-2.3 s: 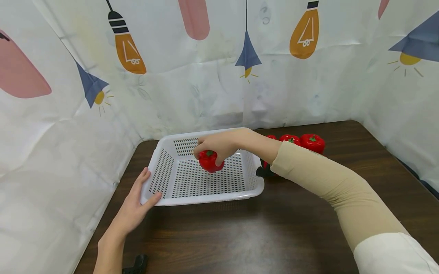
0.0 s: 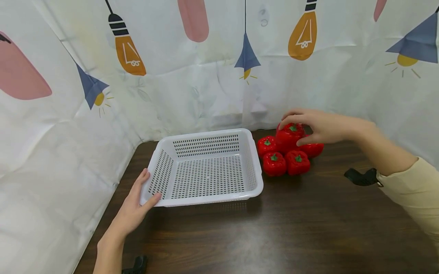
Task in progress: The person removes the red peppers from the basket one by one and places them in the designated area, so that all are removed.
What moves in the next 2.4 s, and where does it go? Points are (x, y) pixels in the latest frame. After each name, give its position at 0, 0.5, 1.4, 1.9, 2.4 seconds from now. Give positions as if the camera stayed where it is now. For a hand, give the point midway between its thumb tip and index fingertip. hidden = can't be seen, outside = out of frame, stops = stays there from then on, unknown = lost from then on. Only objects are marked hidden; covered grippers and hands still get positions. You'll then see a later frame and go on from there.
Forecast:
red bell pepper: (290, 136) (309, 139) (324, 151) (324, 159) (322, 162)
right hand: (283, 139) (303, 140) (320, 154) (320, 163) (318, 167)

